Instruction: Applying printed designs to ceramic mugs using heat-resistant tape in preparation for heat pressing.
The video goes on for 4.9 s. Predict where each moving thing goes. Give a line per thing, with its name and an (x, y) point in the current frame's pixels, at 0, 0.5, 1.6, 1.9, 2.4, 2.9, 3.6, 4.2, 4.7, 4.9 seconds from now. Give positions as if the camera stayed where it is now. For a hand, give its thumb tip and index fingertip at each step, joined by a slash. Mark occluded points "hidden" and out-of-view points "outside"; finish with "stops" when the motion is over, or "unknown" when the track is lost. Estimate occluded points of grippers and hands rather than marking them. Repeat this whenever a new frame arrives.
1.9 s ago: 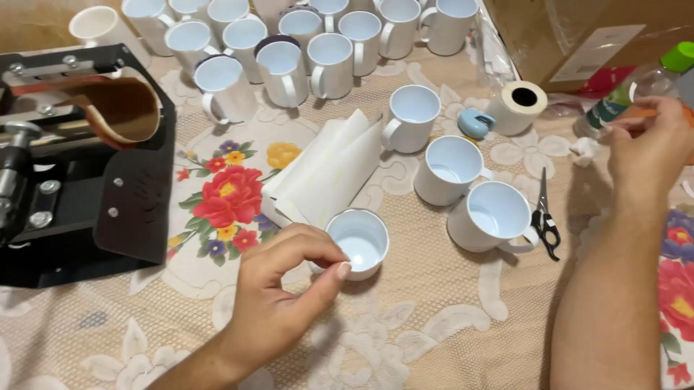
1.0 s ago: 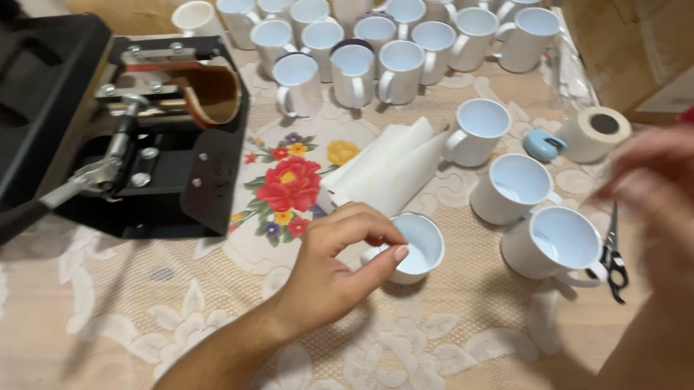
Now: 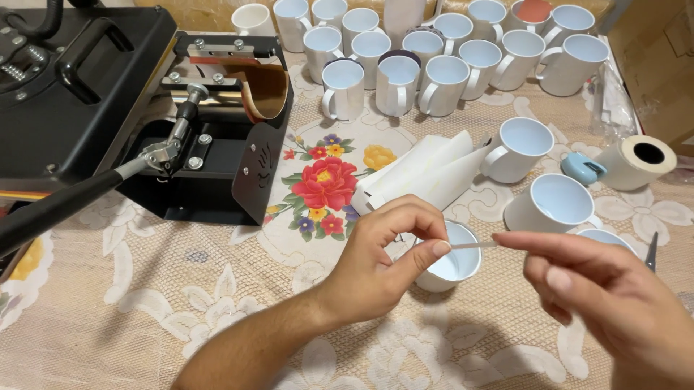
black-handled scissors: (652, 255) (649, 280) (681, 283) (595, 327) (474, 307) (462, 302) (467, 297) (467, 277) (454, 289) (524, 323)
narrow strip of tape: (472, 245) (474, 246) (469, 248) (470, 249) (466, 241) (445, 224) (449, 228) (436, 196) (426, 169) (425, 161)
left hand: (447, 241)/(444, 243) (444, 241)/(449, 244) (434, 239)/(440, 243) (434, 243)/(443, 246) (434, 236)/(436, 235) (428, 224)/(430, 222) (433, 229)/(436, 227) (416, 213)/(402, 160) (433, 235)/(419, 176) (432, 236)/(417, 173)
right hand: (552, 275)/(516, 226) (646, 310)/(657, 312) (671, 286)/(690, 264) (599, 326)/(584, 320) (437, 347)/(450, 319) (429, 328)/(438, 305) (434, 317)/(442, 300) (477, 284)/(476, 267) (487, 301)/(466, 273) (498, 359)/(525, 307)

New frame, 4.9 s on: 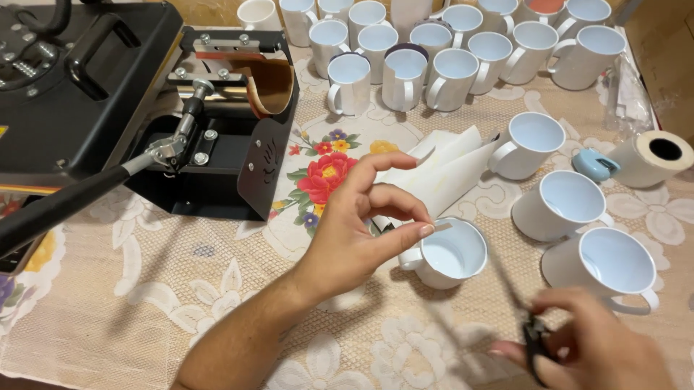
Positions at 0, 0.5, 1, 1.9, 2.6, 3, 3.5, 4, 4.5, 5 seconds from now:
white mug wrapped in transfer paper: (449, 253) (449, 253) (449, 253) (450, 246) (431, 180) (417, 190) (429, 210) (431, 212) (425, 212) (416, 207)
black-handled scissors: (526, 320) (529, 304) (526, 321) stops
narrow strip of tape: (425, 155) hidden hidden hidden (344, 139) (343, 139) (361, 131) (356, 136) (348, 133) (331, 137)
short snippet of tape: (441, 226) (463, 268) (460, 285) hidden hidden hidden (473, 250) hidden hidden hidden
left hand: (431, 232)/(417, 167) (445, 271)/(445, 200) (445, 284)/(454, 217) (422, 246)/(397, 149) (425, 224)/(347, 150) (411, 223)/(350, 151) (429, 245)/(360, 143) (438, 258)/(355, 149) (428, 256)/(347, 146) (439, 262)/(358, 156)
right hand: (500, 355)/(528, 303) (511, 335)/(549, 313) (496, 302)/(500, 281) (440, 276)/(433, 223) (469, 216)/(491, 168) (478, 223)/(482, 199) (485, 266)/(488, 267) (488, 253)/(492, 253) (516, 279)/(548, 248) (517, 315)/(502, 278)

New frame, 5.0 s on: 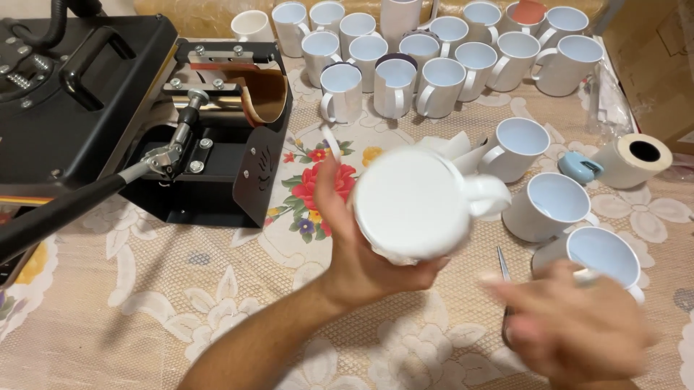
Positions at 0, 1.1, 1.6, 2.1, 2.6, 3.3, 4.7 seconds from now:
white mug wrapped in transfer paper: (414, 208) (450, 235) (450, 260) (447, 218) (425, 221) (439, 227) (421, 222)
narrow strip of tape: (331, 141) (526, 299) (543, 155) (574, 159) (548, 166) hidden hidden
left hand: (437, 260)/(357, 159) (465, 310)/(453, 325) (455, 283)/(444, 278) (416, 255)/(419, 156) (431, 251)/(414, 172) (452, 272)/(420, 177) (433, 254)/(377, 133)
right hand: (513, 309)/(498, 274) (568, 294)/(550, 278) (530, 246)/(546, 172) (517, 262)/(573, 175) (526, 249)/(539, 222) (486, 265)/(489, 262) (469, 251)/(458, 247)

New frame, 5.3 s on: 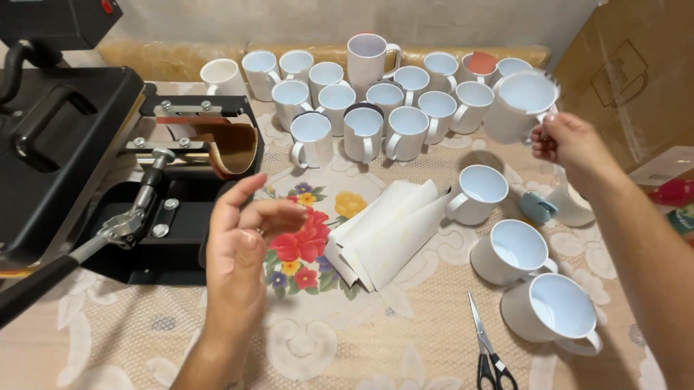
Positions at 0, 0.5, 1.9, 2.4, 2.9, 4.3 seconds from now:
white mug wrapped in transfer paper: (518, 106) (494, 135) (486, 141) stops
black-handled scissors: (486, 349) (486, 349) (486, 349) (486, 349) hidden (498, 382)
roll of white tape: (573, 206) (573, 206) (576, 196) (534, 303) (428, 310) (428, 314)
left hand: (250, 235)/(260, 179) (302, 230)/(291, 183) (395, 284)/(389, 242) (434, 343)/(428, 286) (410, 336)/(406, 329) (357, 307)/(333, 287)
right hand: (548, 117)/(538, 132) (517, 139)/(507, 146) (567, 213)/(584, 201) (551, 344)/(558, 325) (433, 339)/(441, 302) outside/(479, 369)

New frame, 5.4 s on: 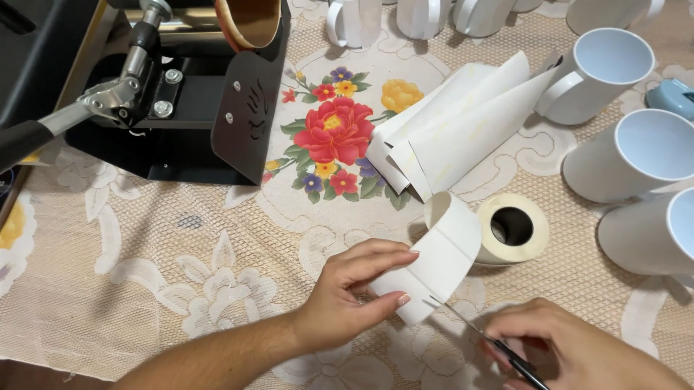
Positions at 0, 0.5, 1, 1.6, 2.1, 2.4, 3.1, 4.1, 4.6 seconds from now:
black-handled scissors: (493, 344) (480, 337) (478, 336) (478, 336) (477, 336) (477, 336) (476, 336) (475, 338) (558, 330)
left hand: (406, 294)/(413, 256) (409, 304)/(416, 258) (411, 304)/(417, 258) (411, 304)/(417, 258) (412, 304)/(418, 262) (413, 304)/(418, 261) (414, 307)/(421, 267) (417, 313)/(426, 271) (420, 304)/(425, 241)
right hand: (482, 388)/(504, 375) (467, 375)/(481, 367) (467, 375)/(480, 367) (467, 375)/(474, 365) (467, 368)/(474, 365) (469, 361)/(468, 361) (466, 367)/(467, 363) (462, 365)/(463, 359) (531, 367)/(516, 337)

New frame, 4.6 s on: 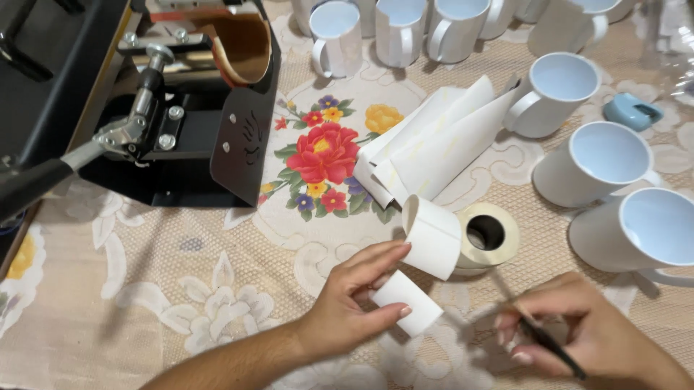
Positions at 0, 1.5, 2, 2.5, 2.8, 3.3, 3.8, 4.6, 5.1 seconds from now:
black-handled scissors: (528, 321) hidden hidden (520, 289) (500, 315) (502, 310) (500, 305) (500, 298) (527, 300)
roll of white tape: (484, 236) hidden hidden outside stops
rectangular piece of white tape: (408, 303) (445, 271) (435, 253) (460, 223) (468, 246) (470, 250) (470, 248) (469, 254) (470, 267)
left hand: (406, 306)/(407, 248) (447, 274)/(438, 216) (433, 245)/(428, 241) (450, 217)/(450, 220) (463, 236)/(457, 243) (465, 241)/(459, 249) (466, 242)/(460, 249) (469, 246)/(462, 253) (463, 252)/(455, 227)

